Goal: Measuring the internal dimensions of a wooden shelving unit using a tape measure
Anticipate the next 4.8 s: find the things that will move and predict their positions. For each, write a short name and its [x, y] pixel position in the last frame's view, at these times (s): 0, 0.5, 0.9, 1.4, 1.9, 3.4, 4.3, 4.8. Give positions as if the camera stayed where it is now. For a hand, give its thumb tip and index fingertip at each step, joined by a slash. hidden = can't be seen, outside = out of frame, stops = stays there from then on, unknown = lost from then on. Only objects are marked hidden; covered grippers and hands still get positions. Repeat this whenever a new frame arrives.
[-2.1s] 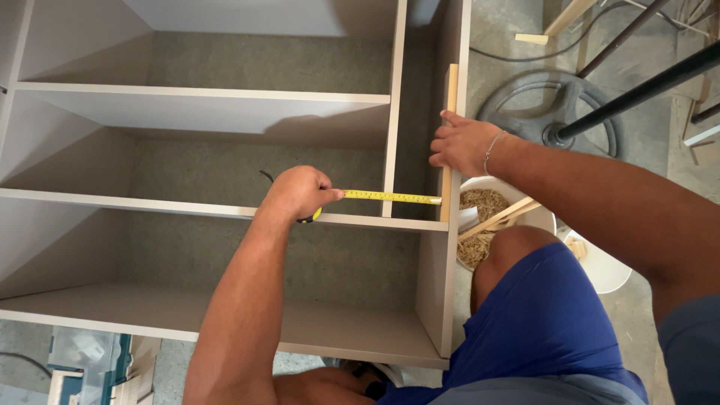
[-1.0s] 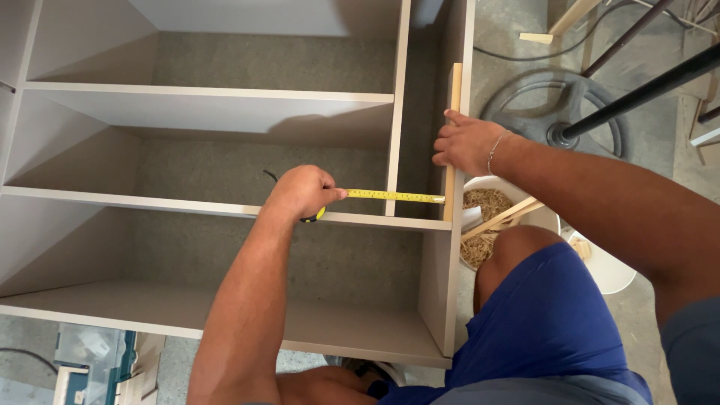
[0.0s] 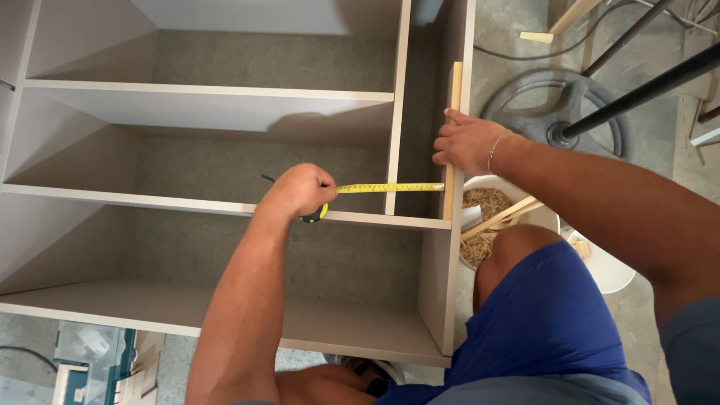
yellow and black tape measure: [315, 211] [308, 211] [306, 211] [310, 214] [311, 219] [309, 219] [294, 216] [251, 223]
left hand: [333, 196]/[332, 200] [326, 196]/[333, 195] [327, 195]/[331, 196] [331, 198]/[334, 198] [333, 202]/[335, 203] [330, 203]/[332, 205] [318, 200]/[320, 199] [275, 206]/[275, 204]

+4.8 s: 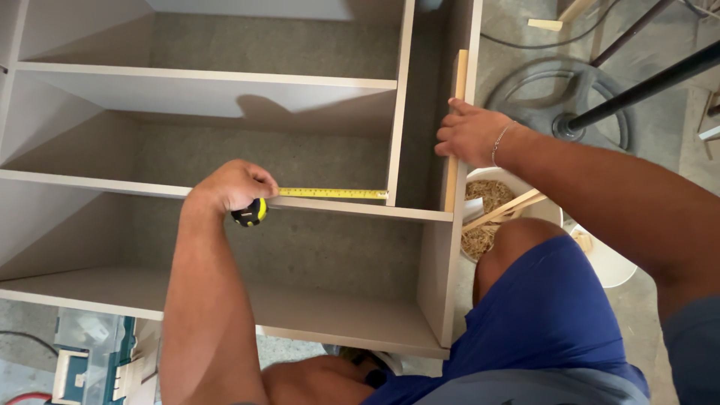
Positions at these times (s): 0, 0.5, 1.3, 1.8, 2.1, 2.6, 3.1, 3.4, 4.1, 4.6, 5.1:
left hand: [274, 195]/[275, 193] [275, 196]/[276, 194] [277, 196]/[279, 194] [274, 197]/[276, 195] [273, 197]/[274, 194] [273, 197]/[274, 195] [274, 198]/[275, 195] [275, 199]/[277, 196] [275, 200]/[279, 195] [275, 200]/[278, 196] [285, 194]/[290, 192]
right hand: [453, 153]/[447, 151] [454, 153]/[447, 150] [452, 150]/[428, 150] [459, 147]/[411, 143] [460, 150]/[409, 146] [471, 158]/[408, 146] [470, 157]/[405, 149] stops

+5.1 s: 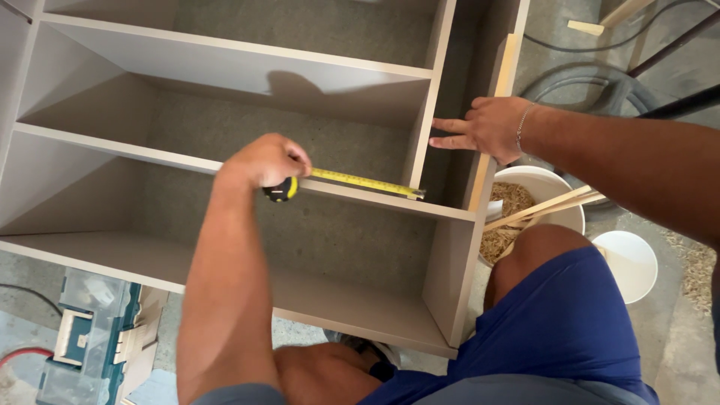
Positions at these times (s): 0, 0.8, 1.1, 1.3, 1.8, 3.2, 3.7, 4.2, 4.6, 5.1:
yellow and black tape measure: [281, 188] [325, 197] stops
left hand: [305, 173]/[309, 171] [353, 184]/[355, 183] stops
right hand: [498, 150]/[432, 144] [497, 152]/[434, 144] [497, 153]/[433, 144] [496, 152]/[434, 145] [498, 152]/[434, 145] [495, 147]/[437, 144] [487, 149]/[455, 148] [486, 148]/[482, 149] stops

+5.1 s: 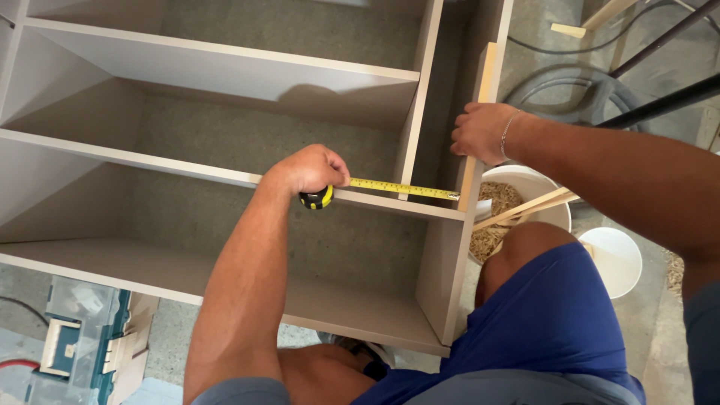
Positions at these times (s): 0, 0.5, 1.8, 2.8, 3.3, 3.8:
left hand: [345, 184]/[347, 184] [345, 184]/[348, 186] [346, 185]/[347, 185] [345, 184]/[348, 186] [346, 184]/[349, 185] [334, 163]/[336, 154]

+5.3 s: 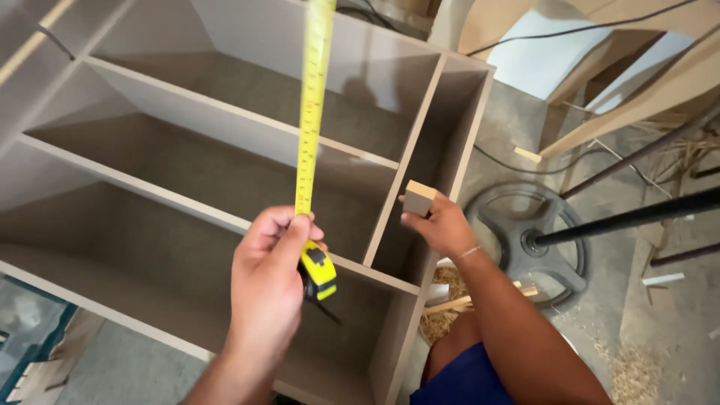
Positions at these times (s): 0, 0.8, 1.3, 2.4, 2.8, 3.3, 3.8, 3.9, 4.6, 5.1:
yellow and black tape measure: [316, 271] [316, 246] [315, 245] [316, 246] [315, 247] [315, 247] [316, 246] stops
small wooden board: [417, 202] [398, 216] [397, 222] stops
left hand: [301, 214]/[309, 213] [308, 200]/[313, 201] [308, 202]/[313, 201] [308, 202]/[314, 205] [306, 202]/[313, 206] [308, 202]/[314, 205] [310, 202]/[315, 204] stops
right hand: [404, 218]/[405, 199] [399, 228]/[404, 217] [403, 229]/[407, 222] [398, 229]/[403, 222] [399, 228]/[404, 224] [397, 230]/[403, 224] [395, 231]/[398, 215] [397, 229]/[400, 209] [464, 177]/[460, 192] [462, 178]/[458, 191]

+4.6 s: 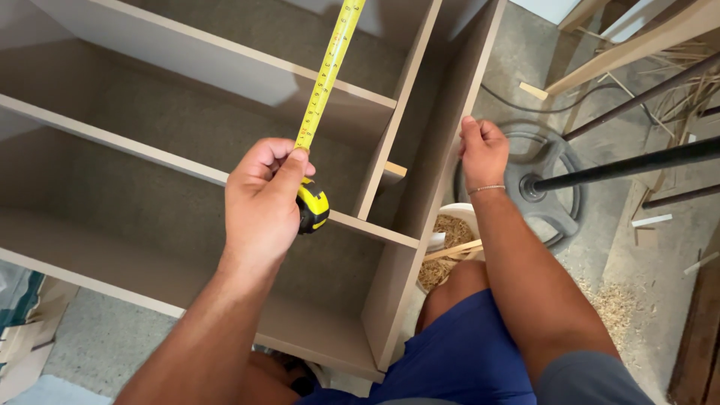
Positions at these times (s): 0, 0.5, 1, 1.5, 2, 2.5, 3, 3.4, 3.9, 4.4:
yellow and black tape measure: [312, 206] [311, 205] [311, 204] [311, 205] [311, 204] [312, 204] [311, 204] [329, 214] [370, 242] [390, 274]
left hand: [298, 154]/[305, 155] [298, 152]/[307, 154] [296, 151]/[304, 153] [298, 152]/[305, 154] [298, 153]/[305, 156] [299, 153]/[306, 156] [298, 152]/[306, 155] [324, 165]/[330, 170] [375, 200]/[378, 205] [395, 241]/[397, 247]
right hand: [469, 119]/[463, 136] [466, 120]/[461, 136] [468, 121]/[462, 135] [467, 120]/[462, 134] [468, 119]/[463, 132] [468, 119]/[463, 131] [472, 116]/[456, 127] [435, 132]/[424, 134] [392, 170]/[387, 176] [430, 135]/[427, 144]

